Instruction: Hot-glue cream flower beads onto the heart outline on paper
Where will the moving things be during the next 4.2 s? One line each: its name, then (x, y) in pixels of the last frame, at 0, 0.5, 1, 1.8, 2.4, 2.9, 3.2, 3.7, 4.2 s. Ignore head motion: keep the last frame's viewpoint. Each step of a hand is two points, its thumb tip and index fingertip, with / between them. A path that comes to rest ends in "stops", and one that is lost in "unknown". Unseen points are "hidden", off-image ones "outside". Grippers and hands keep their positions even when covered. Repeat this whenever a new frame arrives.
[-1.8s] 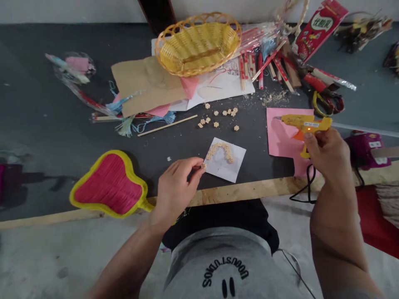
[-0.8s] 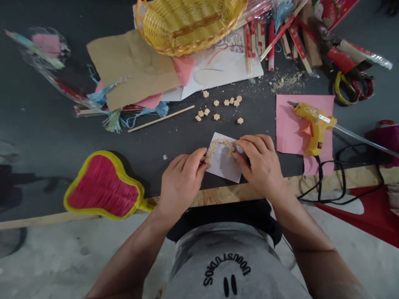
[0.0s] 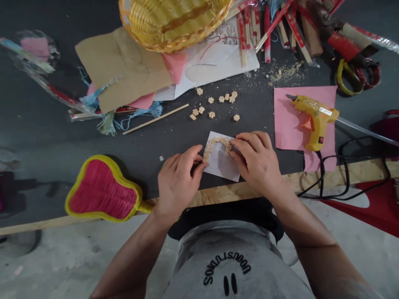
left hand: (203, 162)/(203, 147) (203, 167)/(204, 155) (200, 188)/(208, 176) (202, 190)/(207, 176) (197, 187)/(206, 174) (202, 181)/(206, 165) stops
right hand: (234, 151)/(228, 144) (237, 148)/(229, 143) (217, 175)/(210, 172) (202, 162)/(212, 166) (217, 180)/(214, 174) (221, 182)/(216, 175) (221, 182)/(216, 174) (222, 182)/(216, 174) (210, 155)/(203, 150)

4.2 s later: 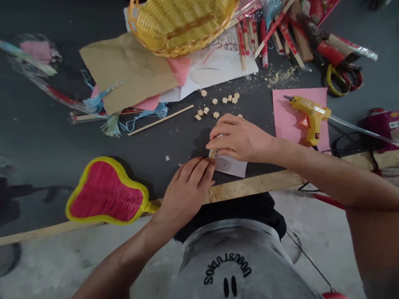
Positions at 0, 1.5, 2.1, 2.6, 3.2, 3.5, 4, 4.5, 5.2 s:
left hand: (210, 178)/(213, 162) (210, 178)/(213, 163) (210, 177)/(213, 162) (211, 185)/(214, 171) (215, 183)/(216, 167) (197, 166)/(194, 163) (232, 185)/(237, 176) (237, 192)/(240, 181) (238, 191)/(241, 181)
right hand: (216, 152)/(209, 148) (212, 151)/(211, 153) (212, 151)/(211, 152) (250, 172)/(237, 168) (239, 188)/(233, 178) (269, 166)/(269, 171) (258, 158)/(252, 150) (249, 163)/(240, 151) (252, 156)/(248, 149)

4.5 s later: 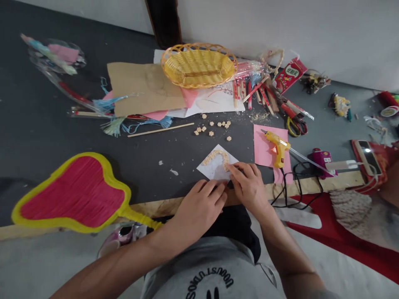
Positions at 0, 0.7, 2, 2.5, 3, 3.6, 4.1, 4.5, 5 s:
yellow hot glue gun: (279, 145) (279, 145) (282, 143) (283, 144) (268, 157) (252, 170) (249, 171) stops
cream flower bead: (211, 124) (211, 124) (211, 124) (212, 123) (206, 155) (205, 163) (208, 166) stops
left hand: (221, 203)/(224, 193) (221, 203)/(225, 192) (200, 131)/(199, 129) (212, 124)/(212, 124) (208, 158)/(206, 153) (211, 166)/(205, 162) (213, 168)/(208, 166) (209, 170)/(208, 166) (210, 173)/(209, 167)
right hand: (234, 176)/(227, 166) (236, 169)/(234, 164) (278, 153)/(282, 155) (269, 157)/(271, 151) (266, 168)/(259, 166) (253, 185)/(244, 179) (249, 186)/(241, 181) (249, 188)/(240, 185) (250, 188)/(241, 189)

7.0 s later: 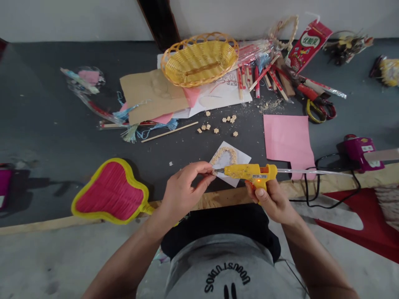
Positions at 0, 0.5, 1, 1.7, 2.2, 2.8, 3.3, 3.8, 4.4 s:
yellow hot glue gun: (254, 174) (270, 164) (304, 129) (294, 135) stops
left hand: (211, 175)/(212, 170) (208, 175)/(209, 170) (208, 172)/(209, 168) (217, 177)/(220, 175) (211, 171)/(212, 170) (214, 169)/(211, 169) (209, 172)/(210, 167) (194, 180)/(208, 172) (206, 185)/(213, 179)
right hand: (257, 190)/(252, 190) (274, 178)/(264, 174) (299, 135)/(299, 135) (242, 170)/(232, 154) (256, 155)/(252, 146) (236, 169)/(230, 164) (228, 170)/(224, 169) (209, 170)/(219, 172) (220, 169)/(222, 171)

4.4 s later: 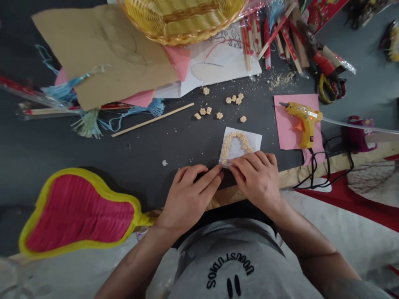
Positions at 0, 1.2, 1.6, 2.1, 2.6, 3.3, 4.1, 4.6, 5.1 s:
left hand: (216, 184)/(222, 176) (212, 184)/(225, 176) (212, 184)/(223, 175) (213, 183)/(223, 175) (213, 183)/(223, 175) (213, 183)/(223, 175) (213, 175)/(226, 159) (213, 173)/(227, 159) (208, 172)/(227, 158)
right hand: (230, 164)/(232, 165) (229, 164)/(230, 162) (229, 163)/(232, 165) (229, 163)/(233, 163) (229, 163)/(232, 163) (230, 162)/(232, 163) (241, 169)/(239, 168) (242, 169)/(239, 168) (233, 161)/(231, 163)

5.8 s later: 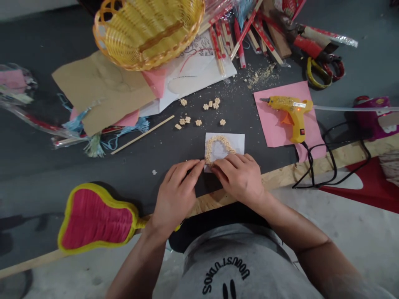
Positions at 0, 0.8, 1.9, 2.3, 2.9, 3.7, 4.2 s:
left hand: (190, 178)/(208, 163) (195, 178)/(209, 162) (197, 184)/(208, 171) (205, 189)/(209, 175) (205, 189)/(211, 176) (206, 188)/(211, 174) (204, 186)/(209, 173)
right hand: (214, 165)/(218, 167) (213, 165)/(217, 168) (233, 174)/(229, 171) (214, 168)/(214, 168) stops

